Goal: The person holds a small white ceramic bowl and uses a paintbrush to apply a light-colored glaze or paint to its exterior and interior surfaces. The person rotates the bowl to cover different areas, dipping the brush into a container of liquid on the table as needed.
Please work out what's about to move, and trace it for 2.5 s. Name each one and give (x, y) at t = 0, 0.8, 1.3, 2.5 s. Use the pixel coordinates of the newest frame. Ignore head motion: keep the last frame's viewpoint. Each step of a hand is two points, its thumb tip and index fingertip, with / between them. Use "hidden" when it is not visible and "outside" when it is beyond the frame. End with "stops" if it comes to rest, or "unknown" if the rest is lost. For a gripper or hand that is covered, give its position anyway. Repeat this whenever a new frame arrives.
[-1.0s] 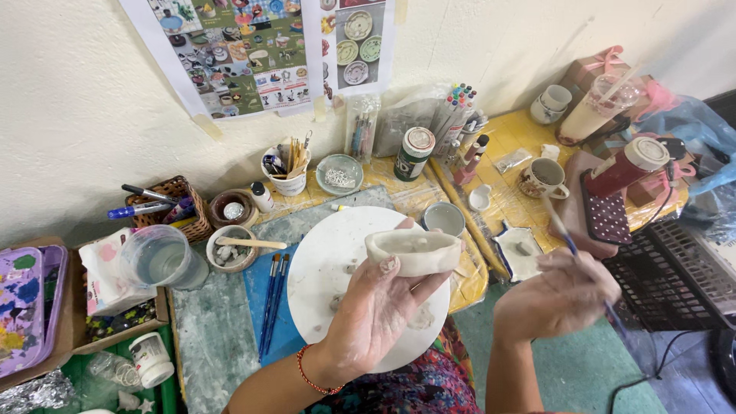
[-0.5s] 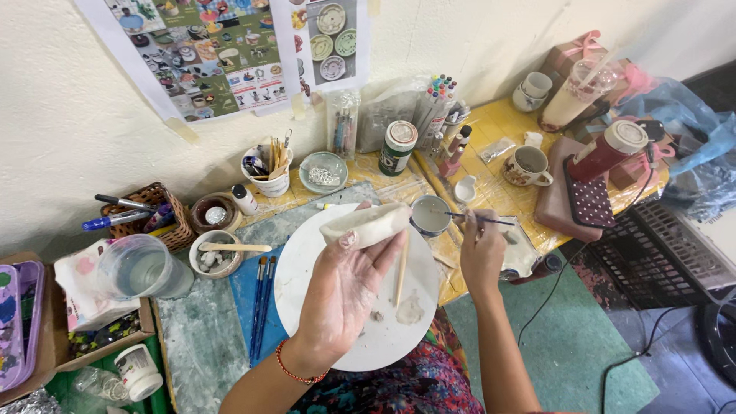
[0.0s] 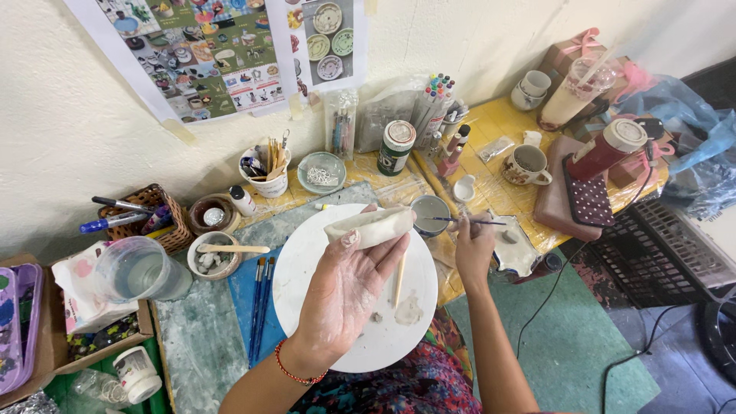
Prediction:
blue-handled paintbrush: (462, 221) (500, 232) (431, 248) (430, 271)
left hand: (342, 232)/(377, 208) (344, 238)/(378, 204) (336, 264)/(376, 206) (331, 259)/(380, 206)
right hand: (464, 218)/(464, 222) (532, 236)/(523, 237) (462, 251)/(455, 250) (452, 283)/(460, 278)

